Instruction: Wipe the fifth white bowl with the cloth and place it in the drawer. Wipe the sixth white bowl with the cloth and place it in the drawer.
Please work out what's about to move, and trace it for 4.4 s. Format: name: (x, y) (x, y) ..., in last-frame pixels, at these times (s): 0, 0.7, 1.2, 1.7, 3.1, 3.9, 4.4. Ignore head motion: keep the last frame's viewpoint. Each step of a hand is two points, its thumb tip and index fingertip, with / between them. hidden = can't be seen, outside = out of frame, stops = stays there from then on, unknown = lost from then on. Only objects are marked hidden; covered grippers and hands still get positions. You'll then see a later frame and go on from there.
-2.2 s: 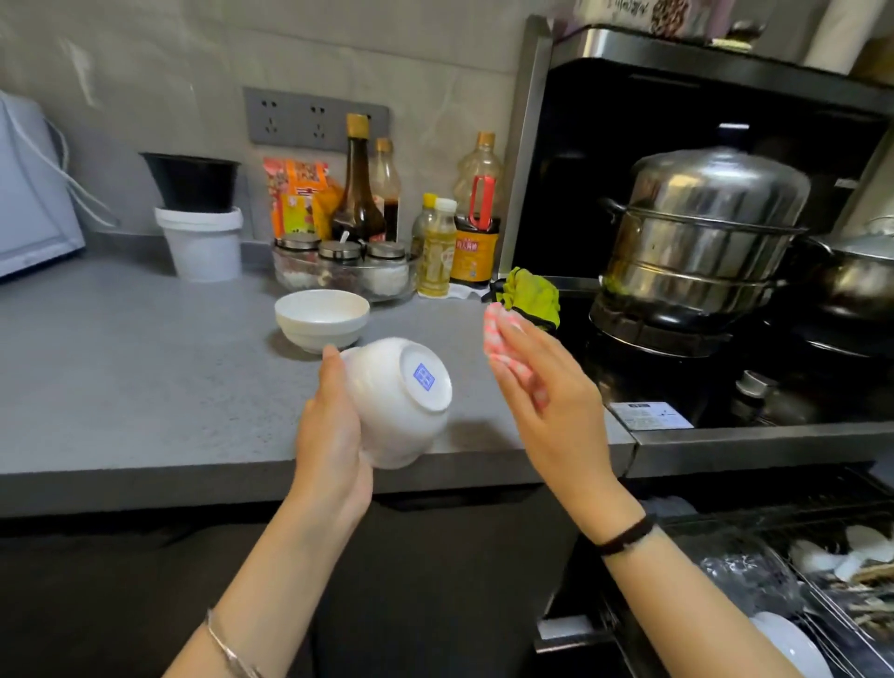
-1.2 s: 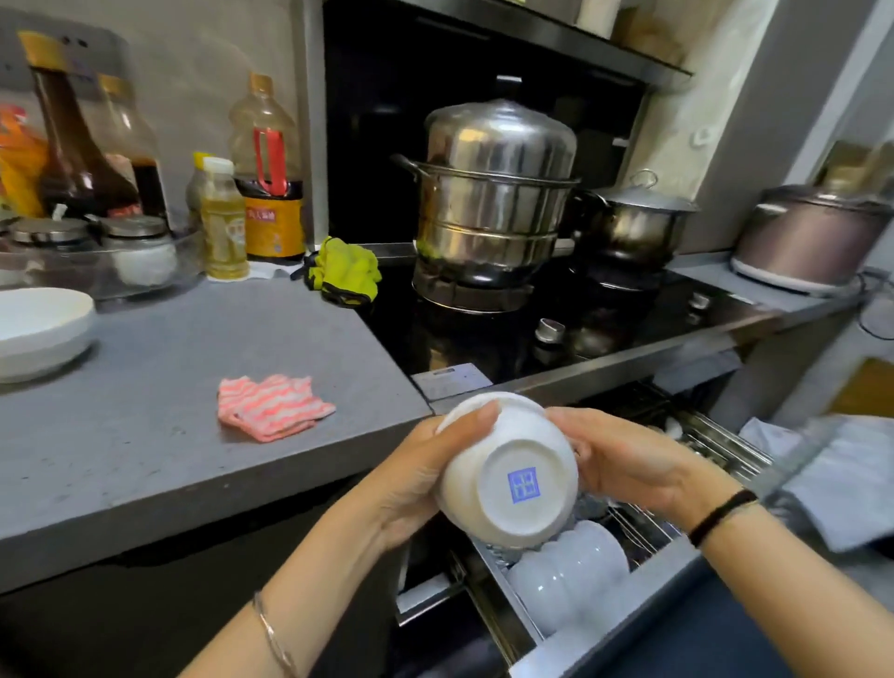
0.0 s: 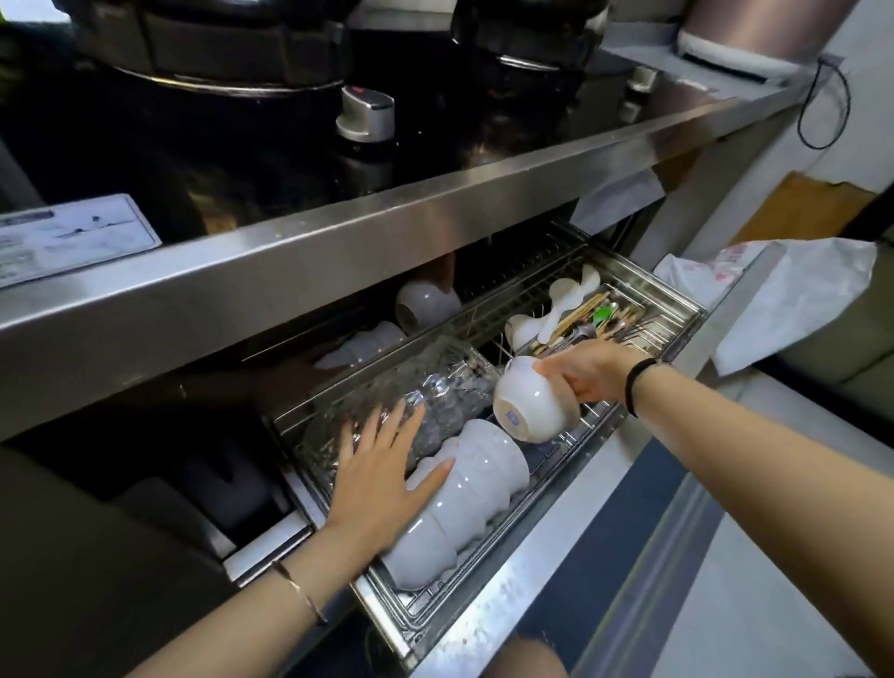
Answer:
white bowl with blue base mark: (535, 400) (532, 430) (511, 440) (513, 437) hidden hidden hidden
right hand: (532, 367)/(540, 372) (522, 395)/(527, 407) (500, 414)/(500, 423) (504, 432)/(507, 421) unknown

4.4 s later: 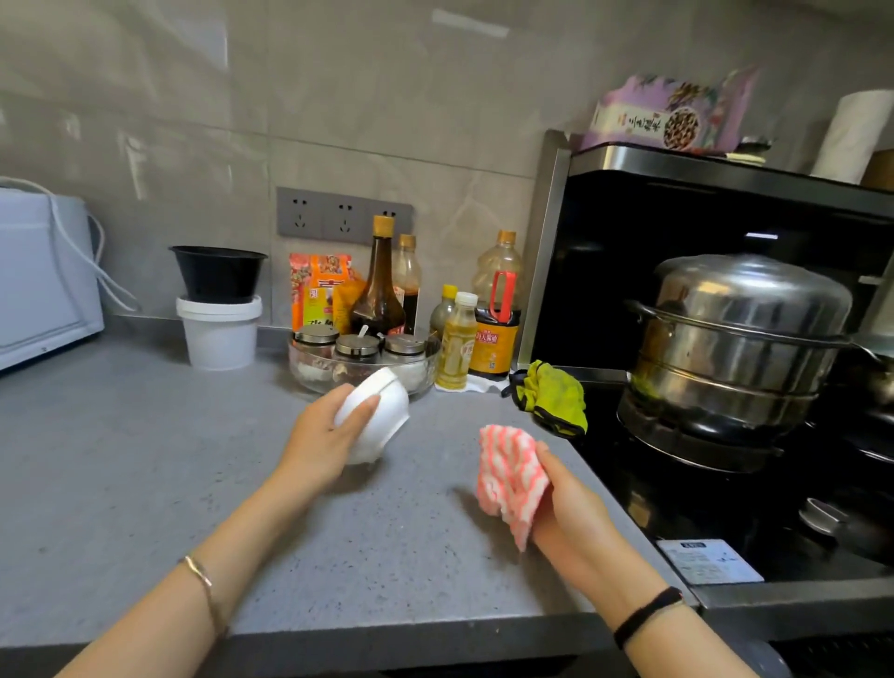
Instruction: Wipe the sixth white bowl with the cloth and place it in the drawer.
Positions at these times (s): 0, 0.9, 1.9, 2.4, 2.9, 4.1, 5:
white bowl with blue base mark: (373, 415) hidden hidden (551, 463) (508, 465) (552, 462) (529, 457)
pink and white striped cloth: (511, 479) (489, 434) (516, 430) (594, 422) (533, 416) (602, 413) (500, 431)
left hand: (387, 391)/(376, 409) (430, 373)/(489, 398) (461, 366)/(543, 411) (484, 372)/(524, 423) (464, 373)/(486, 458) (478, 346)/(501, 437) (449, 371)/(510, 438)
right hand: (543, 420)/(499, 432) (476, 431)/(456, 376) (499, 420)/(463, 374) (568, 389)/(564, 414) (513, 399)/(479, 384) (579, 385)/(591, 425) (479, 401)/(449, 357)

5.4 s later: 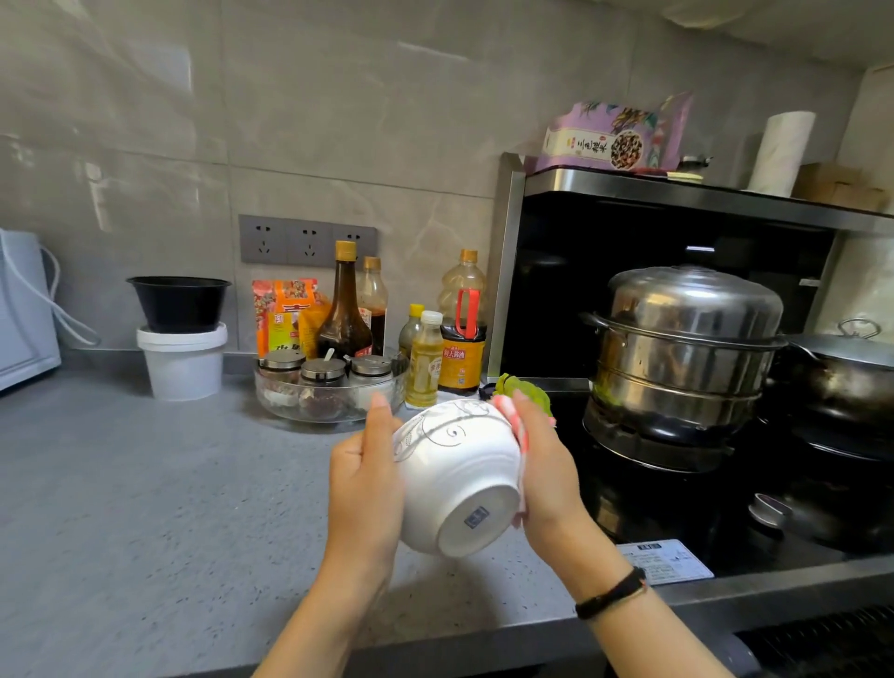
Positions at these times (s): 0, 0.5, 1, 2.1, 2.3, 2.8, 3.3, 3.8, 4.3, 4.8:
white bowl with blue base mark: (458, 477) (455, 479) (426, 466) (454, 491) (451, 491) (434, 471) (435, 480) (443, 487) (422, 484) (402, 481)
pink and white striped cloth: (513, 426) (492, 412) (475, 423) (507, 428) (488, 417) (483, 426) (469, 438) (501, 450) (409, 451) (429, 431)
left hand: (385, 394)/(438, 451) (417, 385)/(421, 469) (370, 393)/(394, 461) (407, 391)/(429, 466) (423, 386)/(412, 467) (374, 396)/(398, 458) (380, 392)/(403, 458) (402, 375)/(419, 451) (371, 390)/(418, 445) (361, 390)/(387, 454)
right hand: (505, 389)/(480, 396) (484, 382)/(453, 429) (457, 403)/(441, 364) (496, 397)/(515, 443) (483, 396)/(488, 448) (474, 398)/(451, 365) (467, 390)/(432, 415) (492, 395)/(498, 449) (392, 429)/(378, 383) (410, 409)/(382, 383)

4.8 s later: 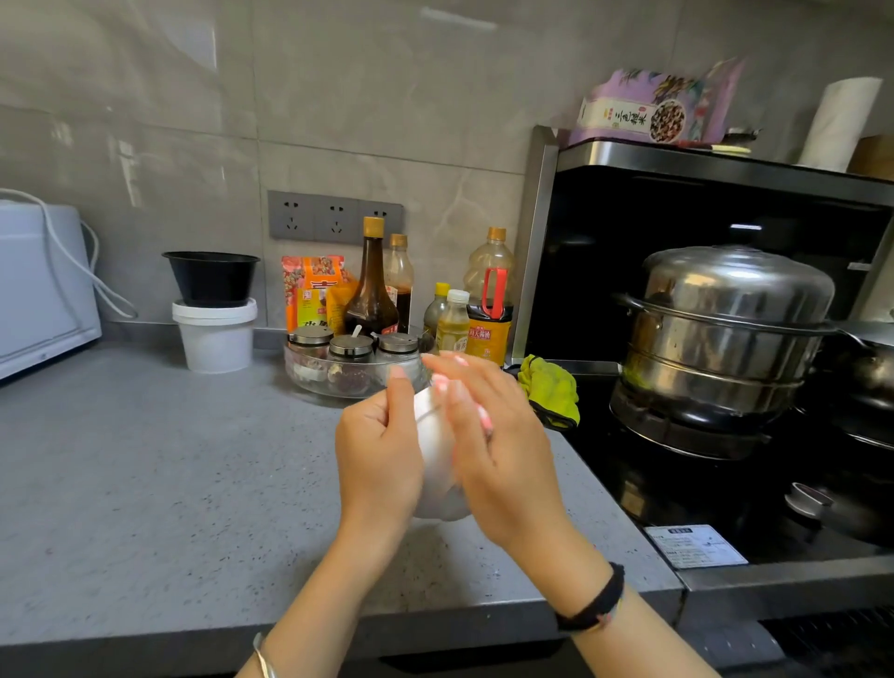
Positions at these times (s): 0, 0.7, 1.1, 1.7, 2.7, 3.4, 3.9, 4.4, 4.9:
white bowl with blue base mark: (437, 454) (464, 462) (434, 455) (454, 454) (423, 425) (423, 414) (422, 457) (440, 463) (439, 438)
pink and white striped cloth: (467, 405) (515, 425) (465, 413) (496, 415) (502, 418) (432, 447) (445, 467) (454, 494) (444, 475)
left hand: (398, 363)/(422, 428) (441, 344)/(444, 430) (408, 364)/(439, 427) (400, 373)/(438, 423) (397, 429)/(399, 408) (374, 389)/(388, 376) (375, 408)/(394, 404) (395, 414)/(414, 415) (393, 390)/(413, 387)
right hand: (449, 382)/(419, 356) (510, 367)/(512, 433) (451, 396)/(436, 346) (498, 361)/(455, 366) (510, 356)/(485, 370) (411, 538)/(411, 448) (475, 536)/(430, 479) (455, 525)/(441, 502) (456, 514)/(437, 470)

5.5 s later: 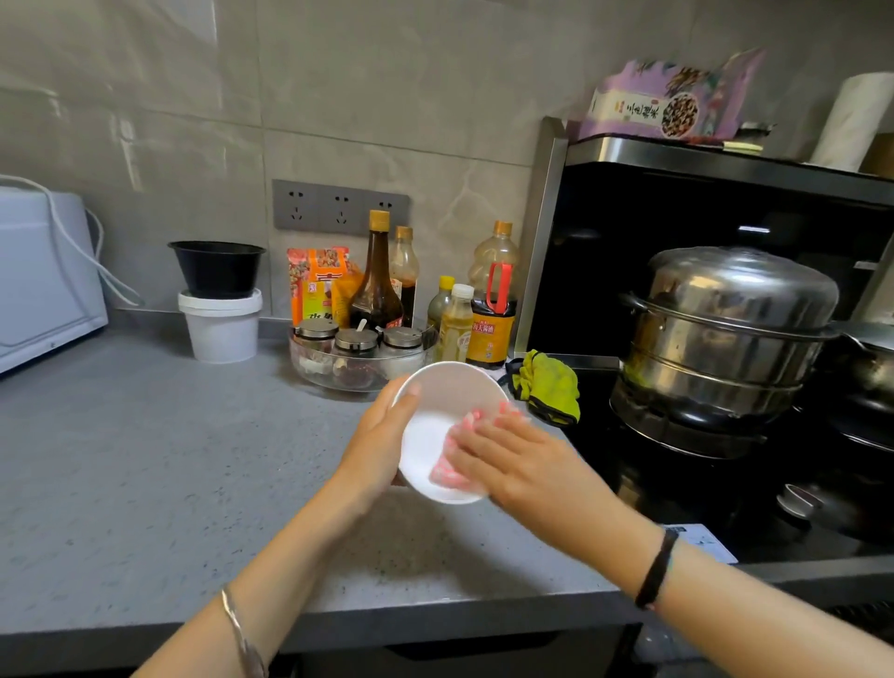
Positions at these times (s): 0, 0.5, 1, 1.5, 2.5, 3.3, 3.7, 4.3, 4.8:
white bowl with blue base mark: (451, 431) (460, 429) (464, 438) (464, 455) (442, 490) (457, 467) (468, 498) (470, 467) (460, 467)
pink and white striped cloth: (462, 452) (439, 469) (435, 476) (441, 490) (461, 487) (438, 501) (469, 445) (449, 498) (497, 472)
left hand: (415, 381)/(436, 374) (418, 381)/(438, 371) (423, 398)/(437, 380) (425, 407)/(442, 397) (405, 436)/(428, 425) (414, 433)/(427, 403) (454, 424)/(480, 420) (431, 419)/(451, 420) (416, 400)/(472, 434)
right hand: (496, 496)/(455, 449) (460, 517)/(428, 461) (445, 519)/(424, 472) (431, 555)/(413, 486) (497, 507)/(466, 462) (421, 582)/(403, 499) (533, 552)/(459, 467) (433, 545)/(415, 465) (435, 524)/(440, 481)

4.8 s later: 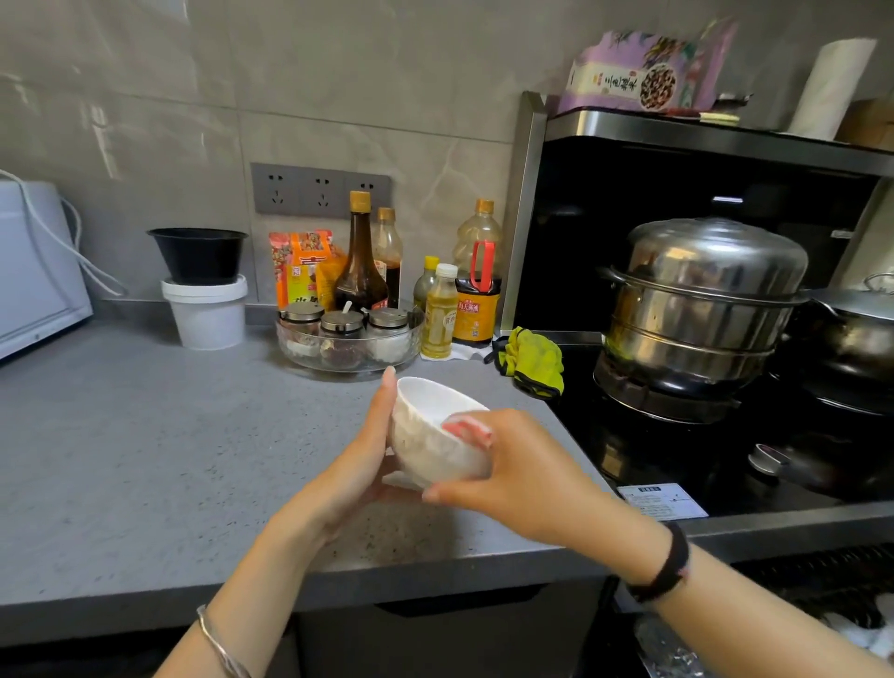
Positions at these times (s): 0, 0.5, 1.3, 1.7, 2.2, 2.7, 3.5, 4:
white bowl with blue base mark: (437, 432) (442, 423) (422, 405) (424, 404) (421, 394) (368, 445) (628, 508) outside
pink and white striped cloth: (468, 431) (515, 389) (440, 393) (431, 401) (402, 391) (445, 429) (441, 485) (441, 485)
left hand: (392, 370)/(452, 402) (399, 350)/(443, 372) (374, 337)/(411, 355) (379, 335)/(416, 358) (383, 339)/(427, 365) (326, 381)/(357, 391) (610, 436)/(639, 463) (788, 541)/(813, 566)
right hand: (414, 483)/(419, 444) (484, 360)/(465, 354) (439, 424)/(429, 360) (438, 416)/(420, 360) (404, 414)/(383, 361) (452, 412)/(429, 407) (684, 460)/(627, 467) outside

